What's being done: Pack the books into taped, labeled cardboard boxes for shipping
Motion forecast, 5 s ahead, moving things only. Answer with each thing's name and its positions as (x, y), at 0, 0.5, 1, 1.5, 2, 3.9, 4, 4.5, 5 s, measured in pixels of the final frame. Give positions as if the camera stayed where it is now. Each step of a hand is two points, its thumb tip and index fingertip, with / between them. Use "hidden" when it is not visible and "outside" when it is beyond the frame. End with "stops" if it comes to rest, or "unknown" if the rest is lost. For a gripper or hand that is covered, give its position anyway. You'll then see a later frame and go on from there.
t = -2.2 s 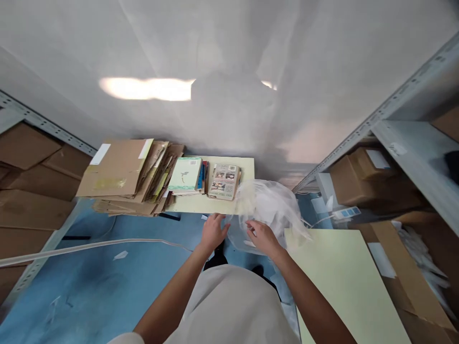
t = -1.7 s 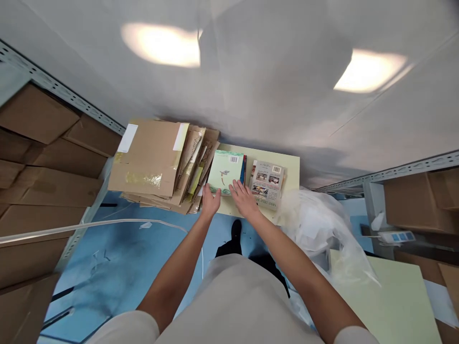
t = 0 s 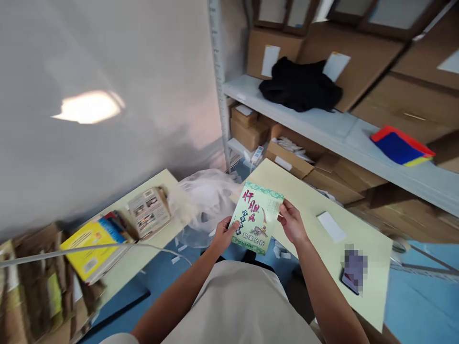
green paperback book: (255, 218) (308, 215) (304, 207) (314, 209) (321, 202) (321, 220) (322, 212) (311, 200) (296, 187)
left hand: (239, 222)/(241, 219) (285, 215)/(284, 212) (283, 205)/(283, 205) (292, 202)/(292, 204) (307, 218)/(304, 208) (305, 215)/(305, 208) (308, 225)/(309, 204) (294, 203)/(292, 199) (281, 191)/(279, 183)
right hand: (281, 204)/(277, 196) (332, 213)/(326, 207) (336, 205)/(327, 207) (347, 203)/(341, 196) (347, 196)/(337, 198) (352, 197)/(339, 203) (352, 197)/(339, 203) (342, 204)/(331, 198) (309, 193)/(304, 190)

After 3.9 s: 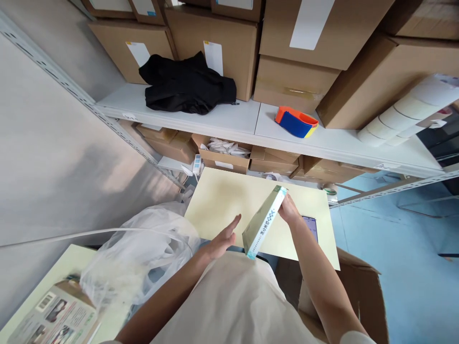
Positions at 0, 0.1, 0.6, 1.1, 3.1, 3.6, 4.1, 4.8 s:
green paperback book: (264, 222) (260, 216) (247, 209) (234, 195) (213, 183) stops
orange and blue tape dispenser: (296, 121) (296, 121) (296, 121) (296, 121) (296, 122) (309, 150) (281, 223) (280, 225)
left hand: (240, 238)/(245, 220) (245, 248)/(245, 216) (229, 224)/(231, 214) (221, 207)/(220, 196) unknown
right hand: (279, 187)/(274, 195) (279, 187)/(274, 195) (270, 203)/(263, 197) (245, 199)/(243, 195) (322, 113)/(318, 114) (314, 166)/(322, 158) (284, 235)/(290, 226) (289, 237)/(298, 224)

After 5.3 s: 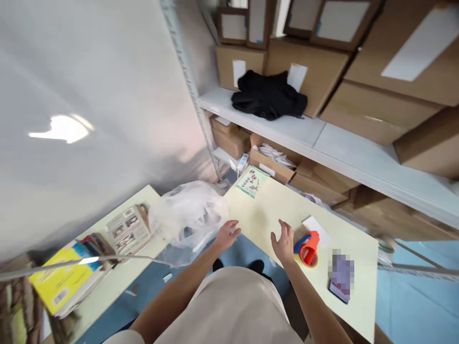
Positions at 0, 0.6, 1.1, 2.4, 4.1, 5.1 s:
white foam wrapping sheet: hidden hidden hidden (169, 226) (235, 199) (263, 214)
left hand: (239, 230)/(239, 224) (170, 251)/(172, 244) (174, 243)/(174, 239) (172, 230)/(173, 223) (198, 200)/(196, 192) (232, 189)/(228, 184)
right hand: (274, 233)/(278, 221) (195, 229)/(192, 223) (195, 226)/(193, 224) (182, 229)/(181, 223) (267, 182)/(266, 181) (304, 230)/(302, 223)

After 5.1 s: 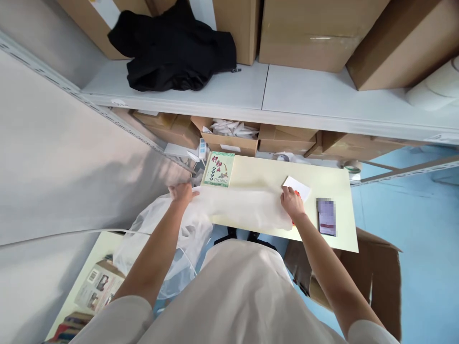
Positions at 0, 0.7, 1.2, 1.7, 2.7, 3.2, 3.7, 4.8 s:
green paperback book: (219, 169) (219, 169) (219, 169) (220, 168) (259, 208) (259, 208) (258, 208) (244, 203)
white foam wrapping sheet: (240, 206) (237, 204) (231, 201) (231, 201) (231, 201) (232, 201) (233, 202) (228, 201)
left hand: (198, 193)/(192, 189) (231, 218)/(227, 204) (223, 192)/(219, 185) (213, 175)/(213, 172) (247, 216)/(247, 210) (247, 219)/(252, 208) (249, 222)/(250, 208) (229, 197)/(227, 197)
right hand: (285, 197)/(282, 191) (258, 216)/(263, 201) (243, 190)/(244, 181) (225, 176)/(227, 173) (267, 220)/(267, 213) unknown

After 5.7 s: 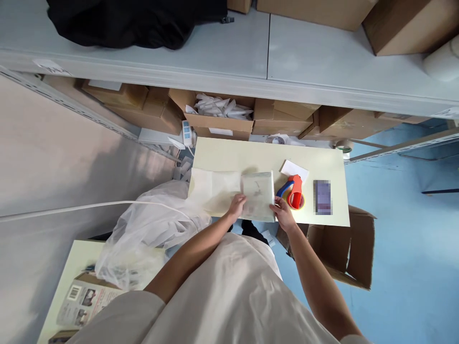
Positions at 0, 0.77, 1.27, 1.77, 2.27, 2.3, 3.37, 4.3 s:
green paperback book: (257, 196) (234, 192) (231, 194) (251, 193) (223, 193) (224, 193) (202, 151) (206, 167)
white foam wrapping sheet: (233, 193) (221, 190) (223, 193) (242, 192) (224, 193) (225, 193) (202, 151) (206, 167)
left hand: (249, 199)/(248, 198) (225, 188)/(226, 189) (223, 200)/(220, 193) (250, 198)/(249, 196) (212, 187)/(215, 189) (212, 186)/(215, 189) unknown
right hand: (270, 206)/(271, 200) (226, 206)/(230, 195) (243, 204)/(246, 196) (261, 202)/(267, 196) (237, 206)/(243, 197) (237, 206)/(243, 197) (221, 174)/(226, 165) (232, 228)/(232, 222)

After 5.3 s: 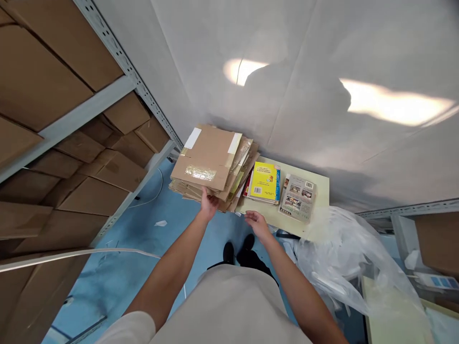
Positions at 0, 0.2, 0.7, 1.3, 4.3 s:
stack of flattened cardboard boxes: (224, 164) (214, 158) (209, 149) (200, 148) (195, 156)
right hand: (246, 219)/(246, 215) (242, 209)/(241, 203) (231, 191)/(235, 188) (239, 173)/(240, 173) (262, 146)/(267, 143)

